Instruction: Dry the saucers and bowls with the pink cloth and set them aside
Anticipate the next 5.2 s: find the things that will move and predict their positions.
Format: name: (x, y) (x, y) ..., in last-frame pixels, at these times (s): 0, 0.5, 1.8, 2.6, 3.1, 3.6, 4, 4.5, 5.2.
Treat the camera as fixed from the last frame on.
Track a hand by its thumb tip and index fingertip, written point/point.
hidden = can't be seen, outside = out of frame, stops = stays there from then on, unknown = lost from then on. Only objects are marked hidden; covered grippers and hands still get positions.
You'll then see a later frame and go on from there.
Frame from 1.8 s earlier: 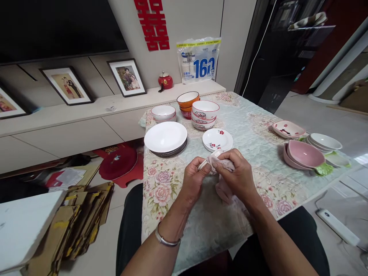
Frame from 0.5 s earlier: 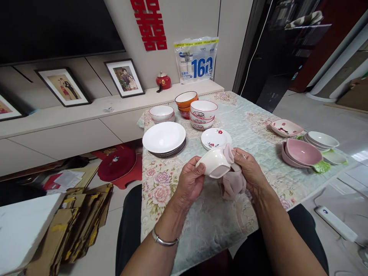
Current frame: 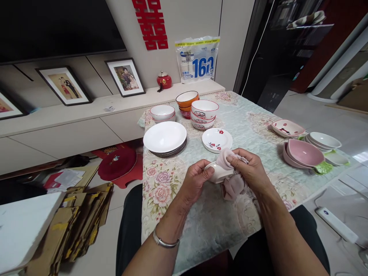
small cream dish: (219, 170) (212, 166) (216, 168) (218, 169) (220, 168) (219, 169) (219, 172) (213, 167) (212, 164)
left hand: (215, 169)/(215, 171) (211, 164)/(210, 166) (215, 168)/(213, 171) (217, 169)/(214, 172) (216, 169)/(214, 171) (215, 168)/(213, 172) (219, 171)/(218, 172) (213, 165)/(213, 168) (212, 161)/(212, 165)
right hand: (227, 157)/(226, 158) (219, 162)/(217, 160) (224, 157)/(225, 154) (227, 157)/(223, 153) (229, 155)/(224, 153) (228, 158)/(226, 158) (227, 164)/(222, 163) (221, 161)/(217, 155) (219, 160)/(215, 154)

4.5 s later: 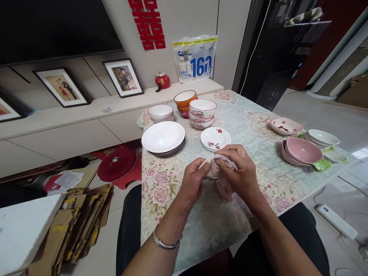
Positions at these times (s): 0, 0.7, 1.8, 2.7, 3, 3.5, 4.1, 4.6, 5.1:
pink cloth: (224, 178) (224, 178) (225, 179) (229, 178) (231, 179) (227, 182) (224, 183) stops
right hand: (219, 160)/(215, 154) (217, 159)/(213, 153) (225, 156)/(221, 151) (227, 157)/(219, 150) (227, 155)/(219, 153) (223, 160)/(216, 158) stops

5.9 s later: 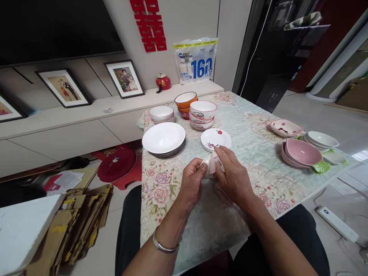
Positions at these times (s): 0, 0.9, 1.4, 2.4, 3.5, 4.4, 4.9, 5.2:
small cream dish: (209, 165) (209, 164) (213, 165) (218, 169) (217, 169) (214, 168) stops
pink cloth: (219, 176) (220, 180) (223, 181) (232, 182) (231, 183) (232, 184) (233, 183) (229, 183)
right hand: (219, 161)/(216, 147) (220, 161)/(216, 145) (222, 158)/(218, 145) (227, 163)/(224, 164) (225, 160)/(218, 160) (222, 167)/(215, 153) (225, 158)/(218, 152) (218, 165)/(214, 153)

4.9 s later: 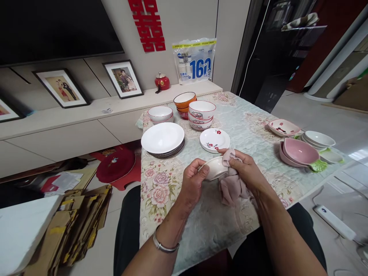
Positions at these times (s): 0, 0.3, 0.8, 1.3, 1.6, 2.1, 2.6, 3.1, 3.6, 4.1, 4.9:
left hand: (209, 165)/(207, 170) (211, 167)/(209, 172) (211, 167)/(209, 172) (213, 167)/(211, 171) (215, 169)/(216, 172) (216, 169)/(216, 171) (214, 168)/(213, 168) stops
right hand: (223, 158)/(216, 151) (216, 164)/(213, 153) (220, 164)/(214, 155) (222, 163)/(219, 163) (218, 165)/(217, 168) (222, 163)/(219, 163) (222, 159)/(217, 161) (222, 158)/(216, 159) (221, 159)/(216, 160) (228, 152)/(223, 150) (225, 157)/(223, 157)

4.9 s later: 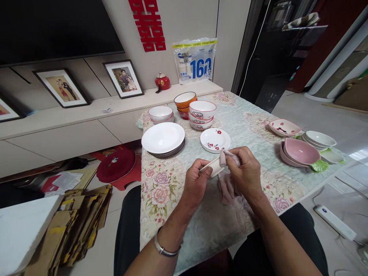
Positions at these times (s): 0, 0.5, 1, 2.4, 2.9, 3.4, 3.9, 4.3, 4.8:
pink cloth: (227, 181) (223, 181) (228, 180) (224, 185) (231, 185) (235, 188) (232, 187) stops
right hand: (226, 157)/(224, 156) (221, 159)/(217, 159) (228, 153)/(227, 150) (220, 160)/(217, 161) (225, 157)/(223, 156) (228, 157)/(223, 159) (226, 155)/(218, 152) (226, 153)/(218, 149) (226, 153)/(218, 148)

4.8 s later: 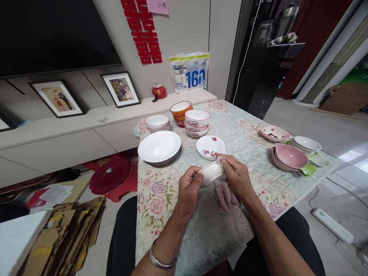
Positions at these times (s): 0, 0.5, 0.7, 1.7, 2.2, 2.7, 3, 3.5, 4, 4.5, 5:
small cream dish: (210, 172) (207, 170) (205, 170) (209, 177) (208, 173) (209, 175) (208, 174) (206, 171) (197, 165) (203, 165) (212, 167)
pink cloth: (225, 192) (223, 194) (221, 194) (228, 198) (230, 195) (228, 196) (227, 196) (224, 197) (216, 193) (225, 194) (228, 198)
left hand: (203, 173)/(205, 176) (200, 170)/(201, 172) (199, 169)/(200, 171) (206, 175)/(206, 177) (201, 171)/(200, 172) (205, 173)/(204, 175) (204, 173)/(203, 177) (200, 171)/(199, 172) (191, 167)/(190, 168) (207, 177)/(209, 178) (215, 185)/(222, 181)
right hand: (221, 160)/(213, 155) (216, 162)/(211, 152) (211, 166)/(208, 153) (215, 170)/(209, 166) (220, 165)/(214, 164) (218, 166)/(213, 167) (217, 164)/(210, 163) (218, 162)/(209, 154) (202, 183)/(200, 173) (222, 160)/(212, 162) (224, 170)/(217, 165)

